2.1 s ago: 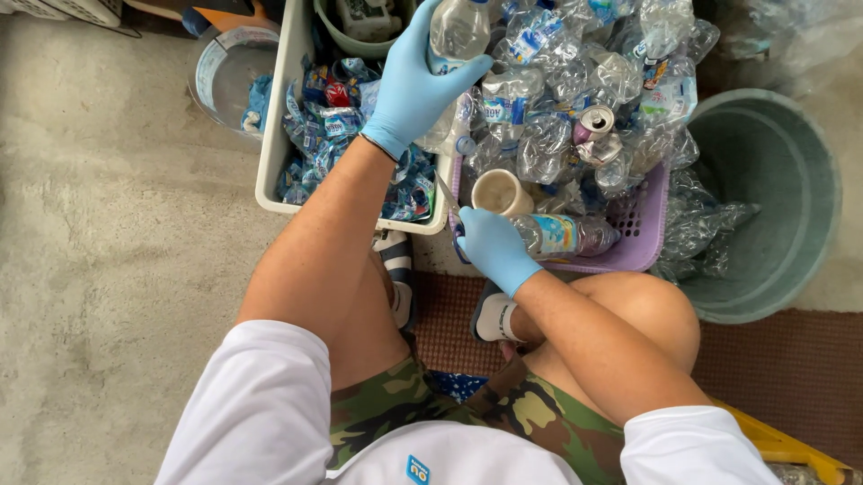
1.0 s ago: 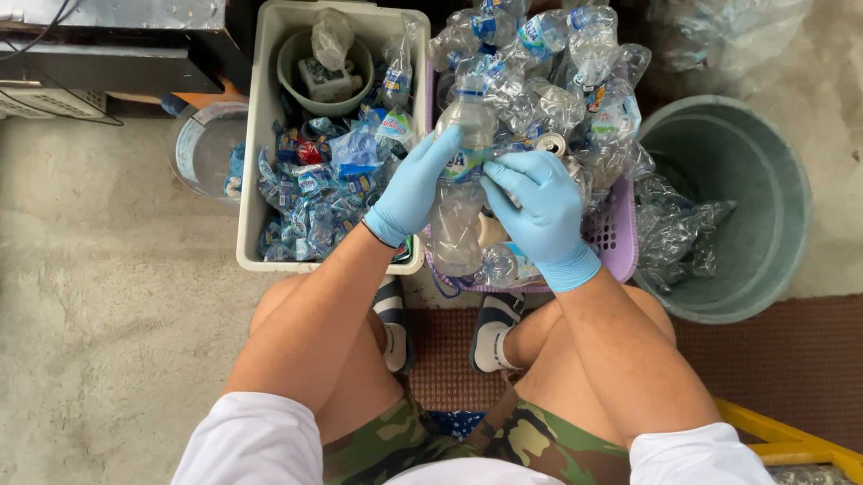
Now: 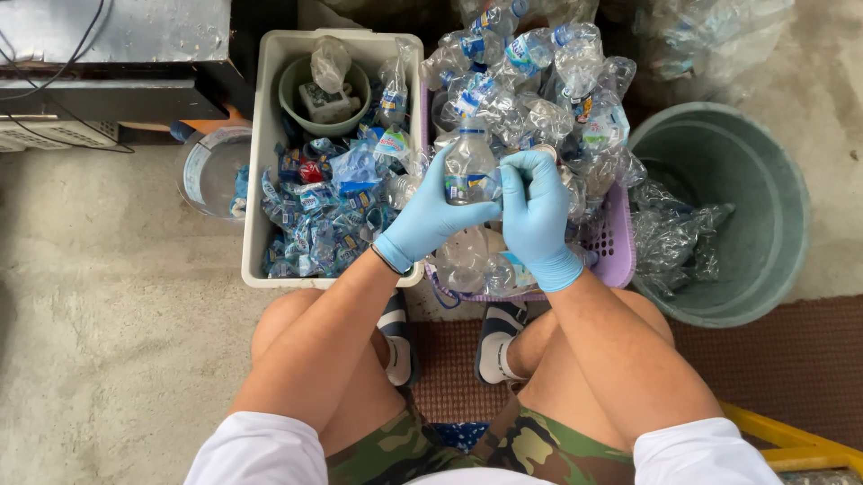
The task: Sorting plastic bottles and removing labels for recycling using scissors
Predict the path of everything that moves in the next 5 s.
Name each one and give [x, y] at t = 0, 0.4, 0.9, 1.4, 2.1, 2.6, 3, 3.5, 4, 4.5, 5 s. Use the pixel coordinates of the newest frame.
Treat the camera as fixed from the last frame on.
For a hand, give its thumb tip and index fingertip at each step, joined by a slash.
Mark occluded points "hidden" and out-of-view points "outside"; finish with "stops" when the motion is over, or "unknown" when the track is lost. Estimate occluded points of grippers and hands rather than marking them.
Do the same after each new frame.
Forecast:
clear plastic bottle with blue neck ring: [468, 193] [467, 196] [457, 184] [462, 187] [457, 196] [444, 186] [451, 134] [548, 94] [726, 174] [716, 260] [700, 267]
blue plastic bottle label: [472, 187] [496, 195] [506, 155] [513, 151] [538, 159] [486, 160] [418, 125] hidden hidden hidden hidden
left hand: [511, 209]/[464, 136] [484, 195]/[457, 146] [469, 176]/[449, 128] [505, 185]/[454, 134] [470, 201]/[471, 141] [457, 164]/[439, 115] [417, 119]/[414, 108] [308, 120]/[319, 141] [456, 121]/[462, 104] [563, 153]/[581, 137] [605, 180]/[619, 167]
right hand: [512, 166]/[508, 167] [557, 147]/[529, 134] [510, 155]/[512, 161] [523, 152]/[528, 163] [559, 123]/[566, 131] [497, 158]/[489, 147] [440, 206]/[457, 161] [516, 139]/[551, 116] [715, 180]/[706, 185] [717, 258]/[720, 263] [694, 240]/[706, 238]

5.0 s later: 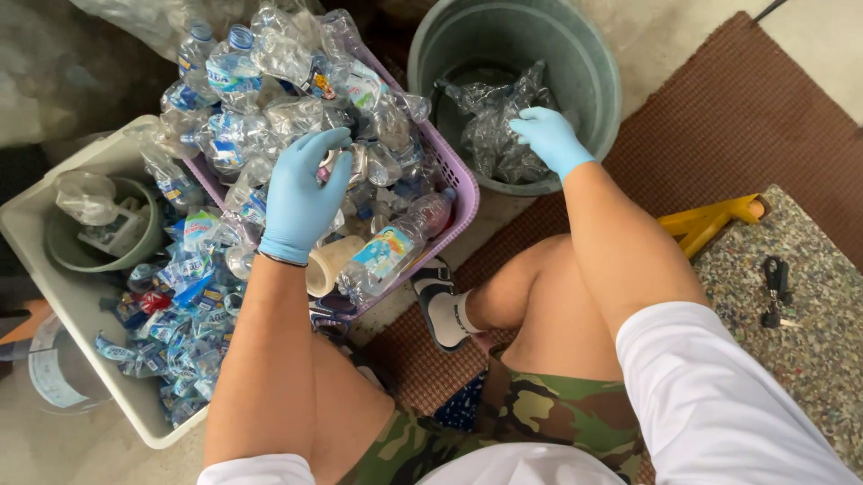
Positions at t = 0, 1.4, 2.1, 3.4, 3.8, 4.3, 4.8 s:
purple drink can: [330, 162] [299, 157] [364, 103] hidden hidden hidden hidden
crumpled clear Aqua bottle: hidden [354, 155] [354, 155] [354, 155] [354, 164] [295, 170] [2, 365]
left hand: [345, 152]/[347, 133] [212, 273]/[205, 255] [253, 222]/[249, 195] [337, 190]/[338, 164] [299, 215]/[296, 189] [236, 257]/[228, 232] [169, 320]/[147, 272]
right hand: [507, 124]/[521, 113] [308, 194]/[324, 139] [365, 134]/[368, 109] [497, 131]/[524, 128] [384, 180]/[370, 135] [337, 170]/[337, 141] [169, 219]/[152, 201]

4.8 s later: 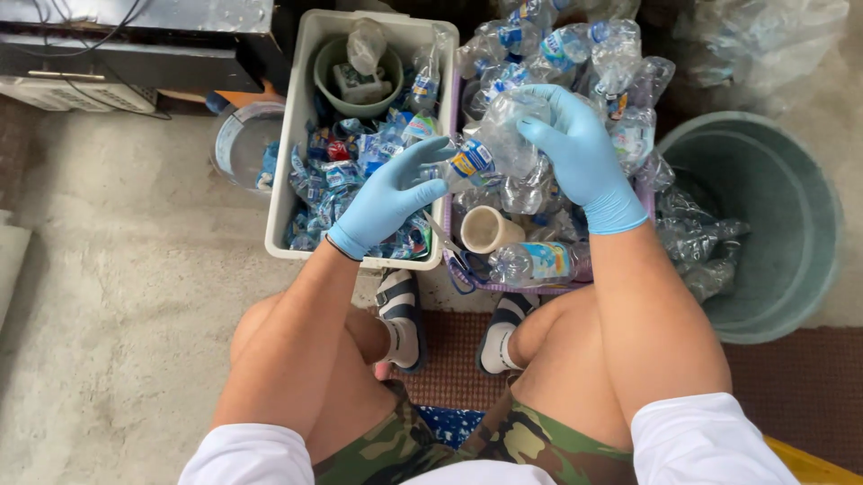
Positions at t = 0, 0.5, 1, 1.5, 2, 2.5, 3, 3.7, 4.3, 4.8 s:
crumpled clear Aqua bottle: [496, 143] [460, 175] [466, 163] [477, 164] [480, 145] [464, 151] [444, 117] [452, 116] [435, 116] [424, 121]
blue Aqua bottle label: [472, 159] [465, 177] [447, 166] [459, 161] [464, 141] [447, 121] [429, 100] [438, 100] [427, 100] [422, 104]
left hand: [445, 184]/[447, 139] [458, 144]/[450, 144] [428, 96]/[427, 120] [437, 101]/[438, 114] [479, 112]/[474, 99] [476, 94]/[436, 113] [417, 48]/[414, 42] [422, 47]/[423, 36] [409, 47]/[391, 44] [404, 54]/[396, 44]
right hand: [522, 120]/[513, 98] [490, 213]/[485, 128] [463, 211]/[480, 172] [475, 209]/[498, 215] [463, 180]/[464, 183] [467, 204]/[474, 201] [410, 255]/[435, 202] [385, 256]/[406, 245] [444, 263]/[463, 249] [468, 262]/[460, 263]

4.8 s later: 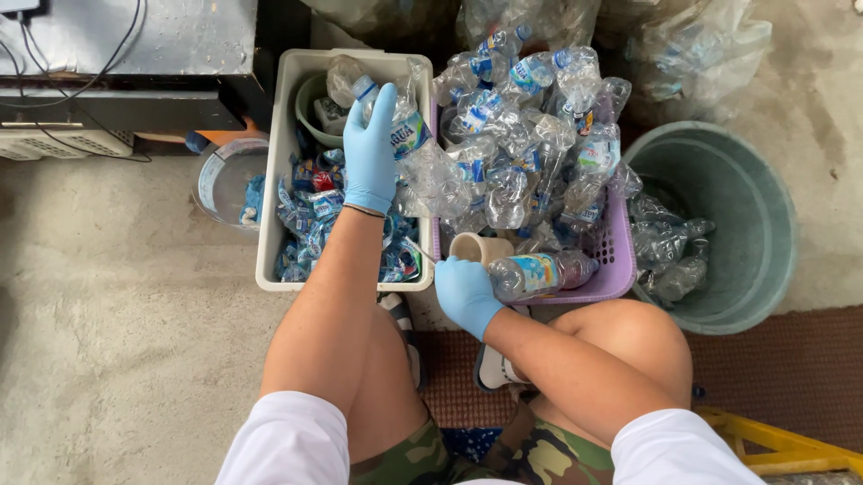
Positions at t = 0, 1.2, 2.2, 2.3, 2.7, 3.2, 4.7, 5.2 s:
blue-handled scissors: [434, 263] [500, 179] [498, 195] [489, 203] [475, 213] [477, 207] [439, 271] [442, 267]
crumpled clear Aqua bottle: [417, 151] [429, 171] [431, 162] [427, 155] [426, 153] [437, 160] [385, 143] [399, 149]
blue Aqua bottle label: [407, 135] [412, 142] [425, 144] [421, 133] [420, 135] [434, 144] hidden hidden
left hand: [388, 91]/[378, 81] [406, 88]/[423, 109] [409, 122]/[410, 96] [400, 115]/[400, 90] [404, 111]/[398, 86] [420, 121]/[408, 92] [379, 101]/[361, 84] [400, 112]/[380, 89]
right hand: [458, 281]/[450, 282] [524, 192]/[501, 170] [529, 214]/[485, 205] [525, 222]/[480, 213] [497, 237]/[466, 222] [486, 225]/[471, 219] [440, 295]/[449, 289] [461, 284]/[458, 284]

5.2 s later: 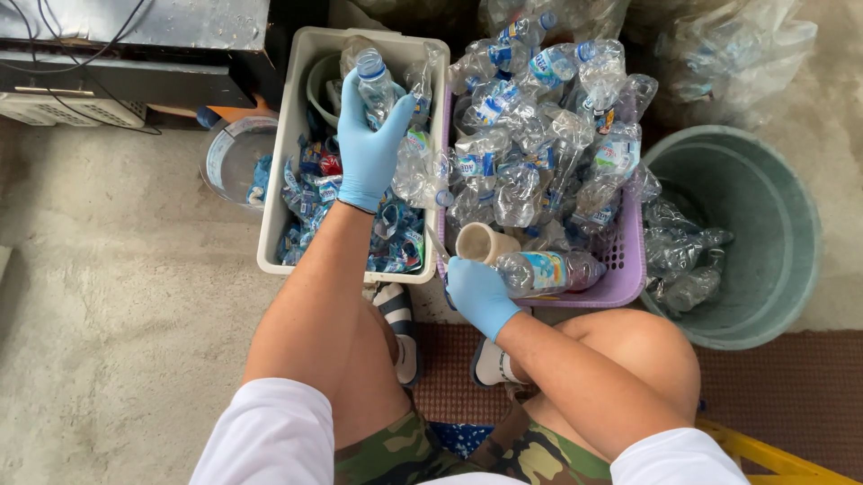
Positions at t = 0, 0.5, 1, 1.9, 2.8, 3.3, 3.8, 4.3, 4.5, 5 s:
crumpled clear Aqua bottle: [402, 137] [404, 136] [455, 163] [493, 154] [503, 143] [545, 133] [719, 192] [688, 281] [722, 276] [730, 251]
blue Aqua bottle label: hidden [411, 126] [451, 143] [440, 183] [356, 141] hidden hidden hidden hidden hidden
left hand: [405, 98]/[385, 72] [411, 102]/[393, 73] [414, 119]/[431, 98] [460, 143]/[456, 138] [359, 145]/[357, 134] [423, 124]/[417, 115] [549, 136]/[548, 123] [610, 165]/[611, 154] [609, 167]/[610, 158] [580, 161]/[577, 148]
right hand: [462, 279]/[459, 278] [475, 283]/[463, 277] [450, 230]/[485, 150] [537, 173]/[485, 200] [526, 180]/[508, 161] [555, 200]/[562, 156] [725, 199]/[729, 211] [715, 275]/[712, 296] [715, 267]/[716, 276] [580, 199]/[635, 191]

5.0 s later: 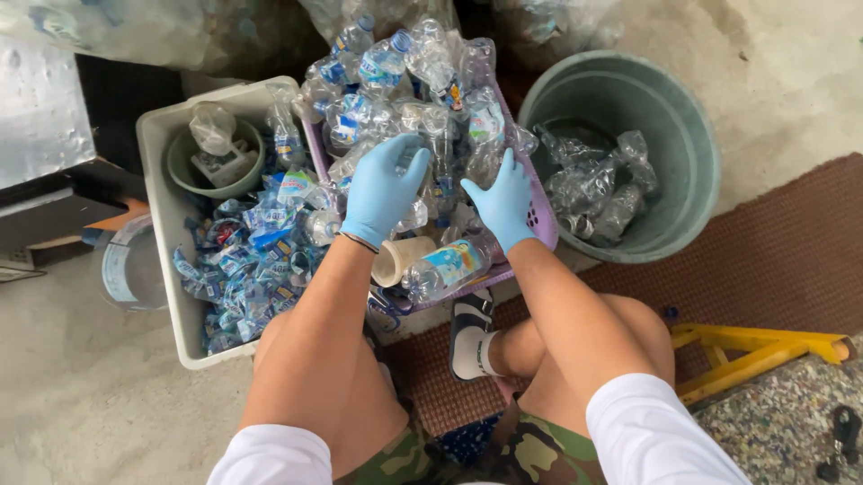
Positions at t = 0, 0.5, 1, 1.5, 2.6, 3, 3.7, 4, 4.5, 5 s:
blue-handled scissors: [379, 302] [379, 302] [379, 302] [379, 302] [352, 249] [325, 249] [336, 257] [339, 256] [334, 255] [349, 286]
crushed bottle with white and blue label: [485, 129] [487, 120] [284, 168] [240, 215] [214, 183] [245, 191] [255, 203] [256, 202] [255, 200] [220, 195]
left hand: [427, 154]/[422, 142] [367, 167]/[360, 153] [308, 183]/[268, 146] [204, 192]/[225, 180] [214, 189]/[211, 174] [222, 186]/[209, 168] [226, 194]/[216, 174] [224, 193]/[213, 174] [215, 188]/[202, 176] [200, 179]/[190, 173]
right hand: [464, 180]/[512, 152] [463, 159]/[500, 149] [322, 238]/[325, 170] [286, 282]/[290, 199] [386, 278]/[380, 241] [342, 274]/[329, 252] [347, 279]/[335, 269] [343, 283]/[333, 269] [336, 284]/[328, 268] [363, 309]/[361, 288]

